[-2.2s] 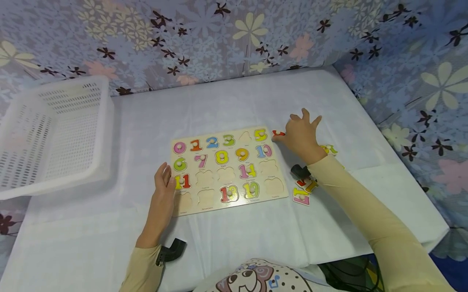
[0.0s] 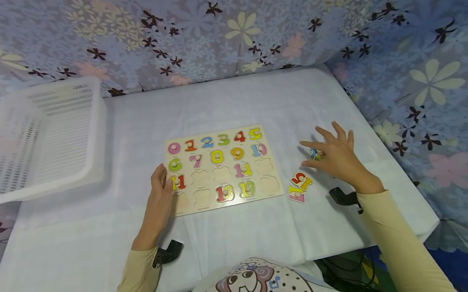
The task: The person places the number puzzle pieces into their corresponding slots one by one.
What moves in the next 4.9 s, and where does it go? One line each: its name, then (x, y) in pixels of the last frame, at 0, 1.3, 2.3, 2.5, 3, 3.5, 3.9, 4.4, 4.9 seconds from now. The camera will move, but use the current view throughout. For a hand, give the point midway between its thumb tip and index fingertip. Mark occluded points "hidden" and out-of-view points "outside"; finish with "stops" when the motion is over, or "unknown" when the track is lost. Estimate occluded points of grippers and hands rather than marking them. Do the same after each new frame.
green and blue number 12 puzzle piece: hidden (348, 164) (200, 177) stops
right hand: (307, 154) (353, 167) (208, 178) (203, 178) (214, 178) (287, 156) (333, 159) (319, 177) (303, 196)

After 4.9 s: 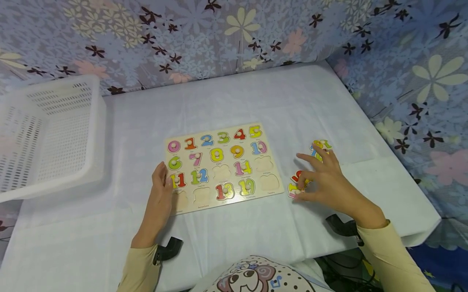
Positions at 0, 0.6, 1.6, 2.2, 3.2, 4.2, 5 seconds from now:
yellow and pink number 17 puzzle piece: (295, 191) (303, 195) (301, 191) (248, 173) (198, 196) stops
right hand: (304, 195) (310, 195) (306, 192) (253, 175) (204, 198) (312, 150) (329, 159)

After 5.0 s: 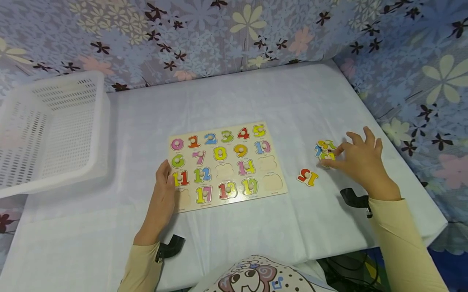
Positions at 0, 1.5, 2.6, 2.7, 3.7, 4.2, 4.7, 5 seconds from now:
yellow and green number 13 puzzle piece: (328, 157) (310, 164) (221, 171) stops
right hand: (334, 160) (313, 167) (231, 171) (231, 170) (295, 153) (335, 156) (331, 152) (332, 153)

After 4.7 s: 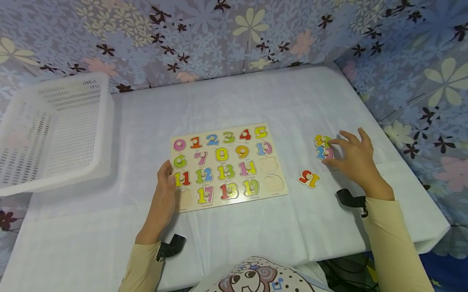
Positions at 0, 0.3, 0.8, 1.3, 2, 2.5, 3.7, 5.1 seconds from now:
blue and pink number 20 puzzle piece: (325, 153) (324, 154) (309, 159) (271, 164) (275, 182) stops
yellow and red number 15 puzzle piece: (309, 178) (309, 178) (309, 178) hidden hidden hidden (308, 177) (321, 177)
right hand: (332, 154) (333, 155) (319, 162) (280, 165) (283, 182) (279, 185) (313, 174) (325, 180)

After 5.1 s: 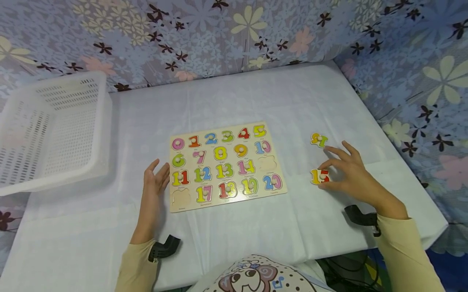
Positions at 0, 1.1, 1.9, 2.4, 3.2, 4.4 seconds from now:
yellow and red number 15 puzzle piece: (320, 176) (267, 164) stops
green and yellow number 16 puzzle piece: (319, 140) (319, 140) (319, 140) (315, 145) (315, 147) (193, 189)
right hand: (324, 179) (273, 164) (320, 144) (324, 152) (322, 148) (204, 188)

